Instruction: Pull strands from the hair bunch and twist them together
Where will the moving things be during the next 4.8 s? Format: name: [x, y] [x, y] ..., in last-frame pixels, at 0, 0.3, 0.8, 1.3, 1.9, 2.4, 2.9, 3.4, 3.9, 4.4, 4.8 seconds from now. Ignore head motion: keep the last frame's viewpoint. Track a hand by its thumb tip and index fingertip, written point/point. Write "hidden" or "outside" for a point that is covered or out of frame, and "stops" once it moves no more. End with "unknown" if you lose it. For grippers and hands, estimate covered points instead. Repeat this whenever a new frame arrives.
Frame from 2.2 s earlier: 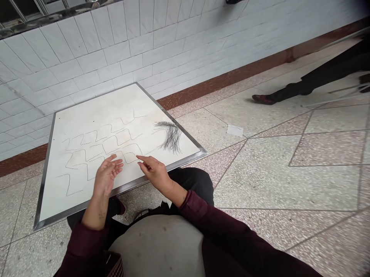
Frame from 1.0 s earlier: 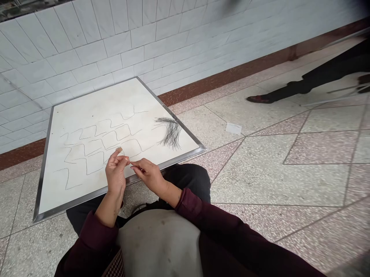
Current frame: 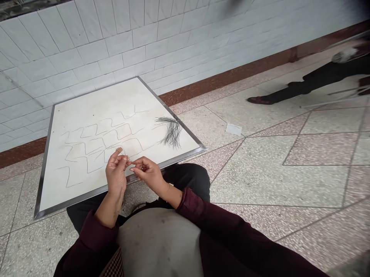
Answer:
thin dark strand: [129, 162] [130, 162] [127, 164] [127, 168] [131, 168] [130, 167] [133, 167] [136, 168] [135, 170] [136, 171] [133, 171]
left hand: [126, 157]/[121, 149] [129, 158]/[123, 149] [127, 159]/[121, 149] [132, 163]/[128, 152] [135, 166]/[133, 157] [131, 163]/[127, 156] [137, 167]/[131, 157] [142, 171]/[135, 158] [141, 173]/[135, 159] [144, 179]/[144, 173] [144, 181]/[142, 180]
right hand: [130, 169]/[132, 165] [130, 169]/[132, 166] [130, 171]/[128, 166] [134, 175]/[132, 174] [136, 173]/[134, 174] [137, 167]/[137, 157] [137, 166]/[136, 160] [142, 161]/[139, 163] [143, 162]/[141, 165] [138, 168]/[136, 166] [135, 171]/[134, 172]

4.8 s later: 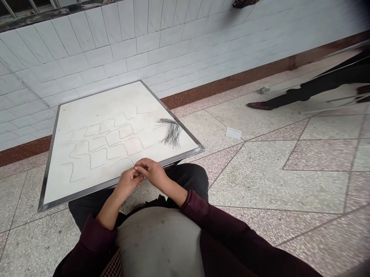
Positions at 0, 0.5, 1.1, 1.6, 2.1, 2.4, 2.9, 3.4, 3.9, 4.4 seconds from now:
thin dark strand: [135, 167] [139, 162] [139, 162] [136, 161] [133, 163] [133, 164] [135, 164] [135, 162] [149, 130] [144, 120]
left hand: [145, 177]/[143, 176] [146, 172]/[138, 159] [123, 162]/[120, 152] [122, 162]/[123, 154] [125, 164]/[123, 156] [127, 166]/[127, 157] [127, 168]/[124, 156] [124, 165]/[121, 155] [113, 165]/[113, 161] [111, 167]/[111, 164]
right hand: [137, 168]/[136, 168] [141, 164]/[140, 163] [143, 166]/[142, 165] [141, 167]/[137, 160] [138, 164]/[137, 164] [138, 165]/[134, 163] [142, 164]/[137, 163] [140, 165]/[136, 164] [153, 131]/[150, 130] [146, 119]/[145, 120]

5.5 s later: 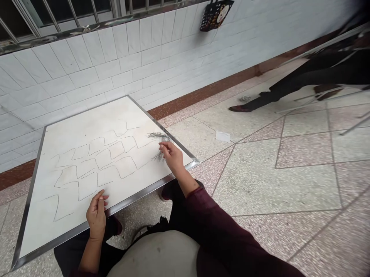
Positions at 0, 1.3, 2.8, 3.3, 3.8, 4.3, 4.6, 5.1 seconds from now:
thin dark strand: hidden [161, 141] [131, 201] [131, 204] [130, 210] [127, 213] [124, 201] [121, 214]
left hand: [102, 196]/[102, 191] [104, 197]/[105, 191] [129, 208]/[129, 191] [129, 217]/[129, 192] [127, 217]/[126, 194] [121, 225]/[121, 201] [102, 218]/[99, 199] [112, 219]/[109, 200]
right hand: [162, 146]/[159, 144] [162, 141]/[162, 142] [138, 202]/[131, 201] [140, 201]/[134, 201] [136, 207]/[131, 207] [135, 207]/[129, 207] [140, 194]/[135, 193] [127, 213]/[127, 204]

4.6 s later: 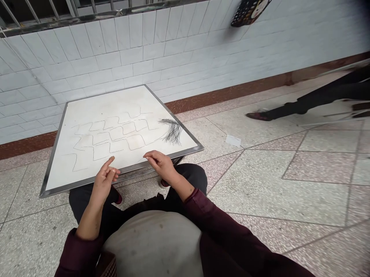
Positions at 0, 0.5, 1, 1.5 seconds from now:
thin dark strand: [134, 162] [131, 169] [130, 170] [128, 171]
left hand: [116, 168]/[113, 157] [125, 168]/[122, 158] [129, 171]/[127, 159] [128, 170]/[125, 158]
right hand: [149, 158]/[144, 157] [136, 168]/[137, 163] [133, 172]/[132, 168] [132, 174]/[131, 171]

